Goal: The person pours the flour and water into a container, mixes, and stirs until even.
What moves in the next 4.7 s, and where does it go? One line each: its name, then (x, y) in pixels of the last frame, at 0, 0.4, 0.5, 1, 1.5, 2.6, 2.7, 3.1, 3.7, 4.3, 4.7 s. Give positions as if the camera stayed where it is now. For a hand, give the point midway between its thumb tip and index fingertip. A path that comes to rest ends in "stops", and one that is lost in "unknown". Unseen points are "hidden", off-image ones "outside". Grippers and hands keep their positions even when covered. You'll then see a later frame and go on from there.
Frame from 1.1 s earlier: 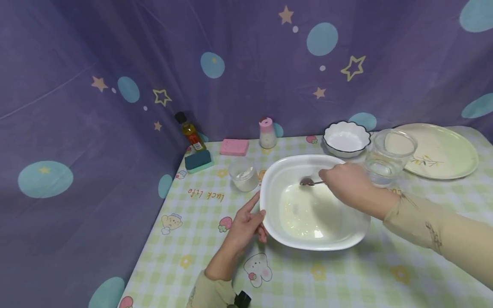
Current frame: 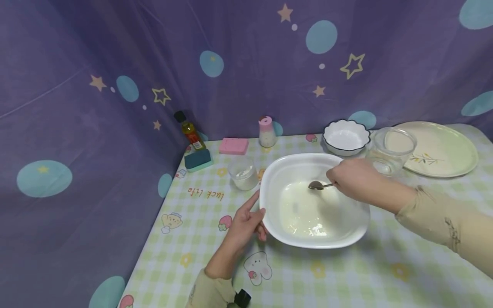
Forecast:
brown spoon: (325, 186) (302, 213) (307, 219) (336, 199) (313, 183) (323, 217) (312, 212) (308, 179) (343, 202) (308, 189) (339, 204)
right hand: (333, 183) (313, 207) (318, 211) (348, 187) (319, 184) (333, 204) (323, 203) (317, 178) (347, 190) (319, 188) (347, 191)

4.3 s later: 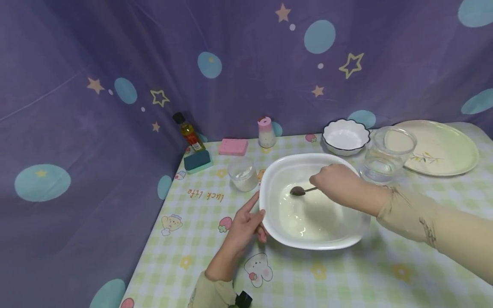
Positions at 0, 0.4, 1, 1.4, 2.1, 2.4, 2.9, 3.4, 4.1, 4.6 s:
brown spoon: (308, 190) (339, 204) (309, 201) (329, 190) (318, 213) (304, 202) (325, 184) (324, 204) (330, 184) (325, 209)
right hand: (319, 188) (347, 192) (323, 194) (341, 185) (328, 206) (315, 197) (332, 182) (331, 196) (333, 180) (331, 200)

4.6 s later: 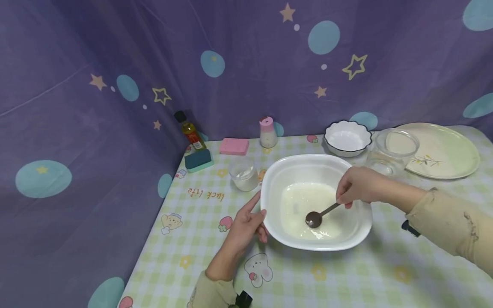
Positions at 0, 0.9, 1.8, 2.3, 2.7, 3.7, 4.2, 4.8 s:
brown spoon: (327, 210) (338, 196) (320, 187) (319, 208) (307, 197) (330, 209) (305, 195) (338, 204)
right hand: (333, 202) (342, 189) (326, 186) (324, 202) (314, 193) (336, 204) (314, 192) (342, 196)

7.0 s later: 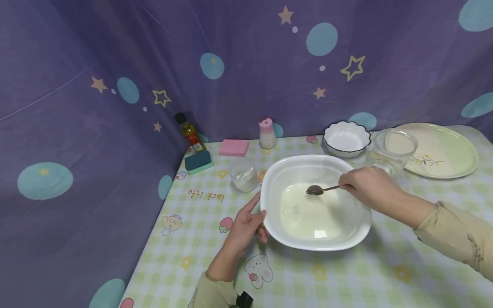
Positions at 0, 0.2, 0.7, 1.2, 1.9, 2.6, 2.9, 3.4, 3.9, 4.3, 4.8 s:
brown spoon: (328, 189) (326, 186) (325, 183) (334, 182) (347, 178) (398, 169) (406, 181) (401, 203) (398, 206) (398, 208) (395, 210)
right hand: (337, 190) (335, 188) (336, 183) (350, 184) (361, 182) (417, 183) (423, 199) (409, 214) (408, 218) (404, 219) (403, 225)

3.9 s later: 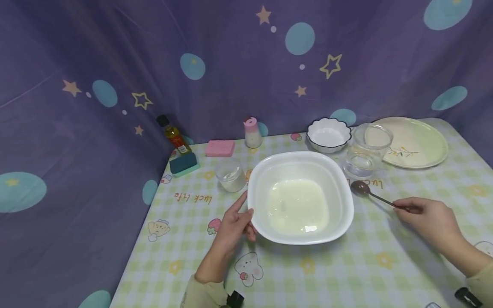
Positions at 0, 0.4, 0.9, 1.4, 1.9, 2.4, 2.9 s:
brown spoon: (377, 197) (377, 199) (375, 202) (373, 204) (370, 207) (369, 207) hidden
right hand: (387, 208) (384, 210) (383, 215) (378, 218) (371, 223) (371, 223) unknown

